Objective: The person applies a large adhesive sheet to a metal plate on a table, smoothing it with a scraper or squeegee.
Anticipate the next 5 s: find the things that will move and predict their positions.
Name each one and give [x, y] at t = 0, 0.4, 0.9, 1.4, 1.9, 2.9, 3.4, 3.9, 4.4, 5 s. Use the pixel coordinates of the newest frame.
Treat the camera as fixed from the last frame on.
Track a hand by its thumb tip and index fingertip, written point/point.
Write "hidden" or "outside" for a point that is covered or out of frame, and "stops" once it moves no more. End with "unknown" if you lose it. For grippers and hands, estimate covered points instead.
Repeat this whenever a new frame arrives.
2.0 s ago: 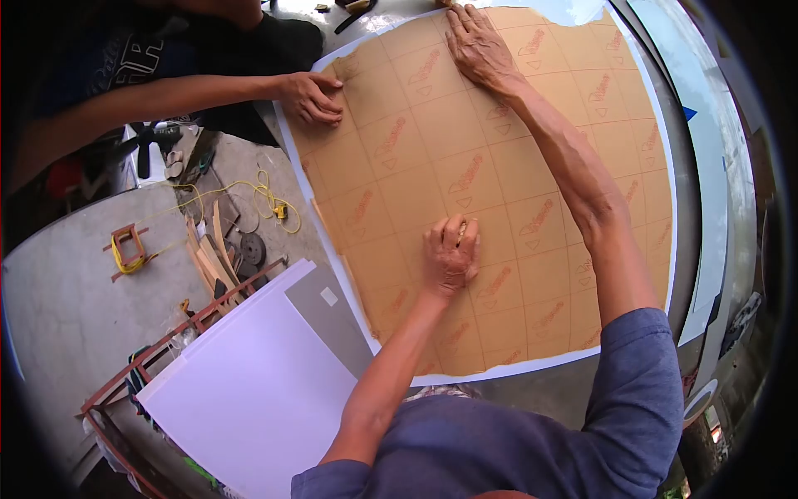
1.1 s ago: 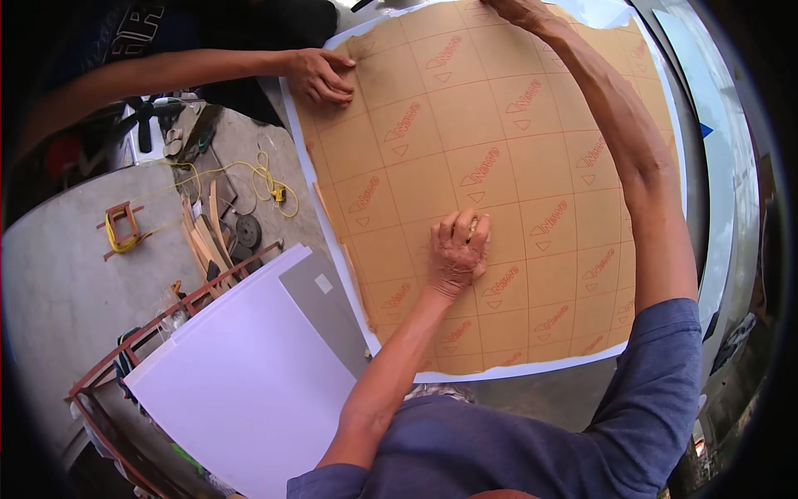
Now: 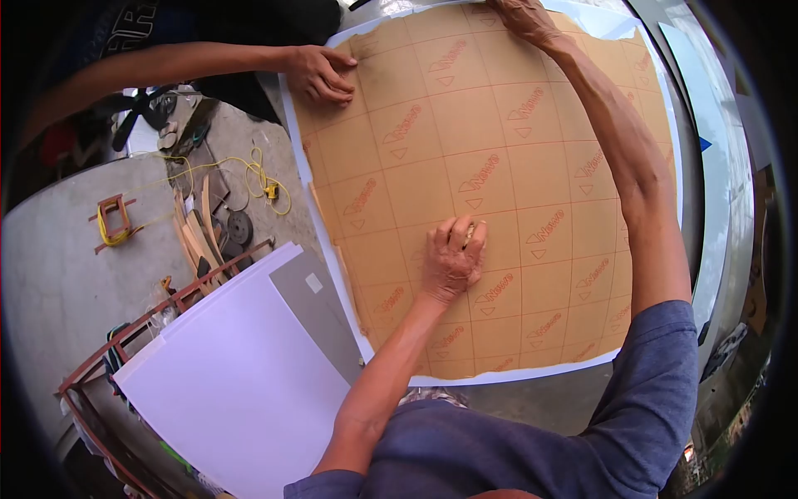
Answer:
right hand: [493, 1]/[494, 1] [497, 6]/[492, 1] [507, 16]/[504, 2] [543, 77]/[553, 54] [540, 17]/outside [459, 18]/outside [447, 28]/[452, 3] [470, 3]/[471, 9] [462, 2]/outside [456, 4]/[460, 4]

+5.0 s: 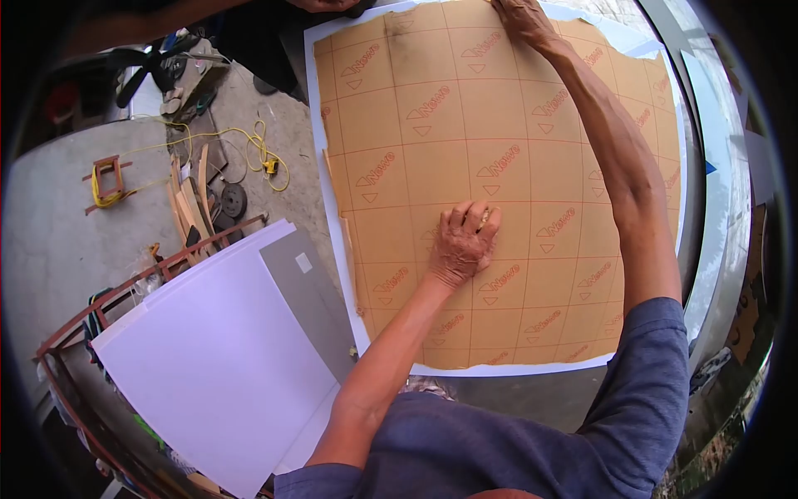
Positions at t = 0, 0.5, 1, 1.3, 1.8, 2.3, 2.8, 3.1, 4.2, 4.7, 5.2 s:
right hand: outside/[498, 0] outside outside outside/[473, 1] [467, 6]/[463, 2] [468, 2]/outside [462, 13]/[460, 4] [459, 11]/outside [446, 15]/outside unknown

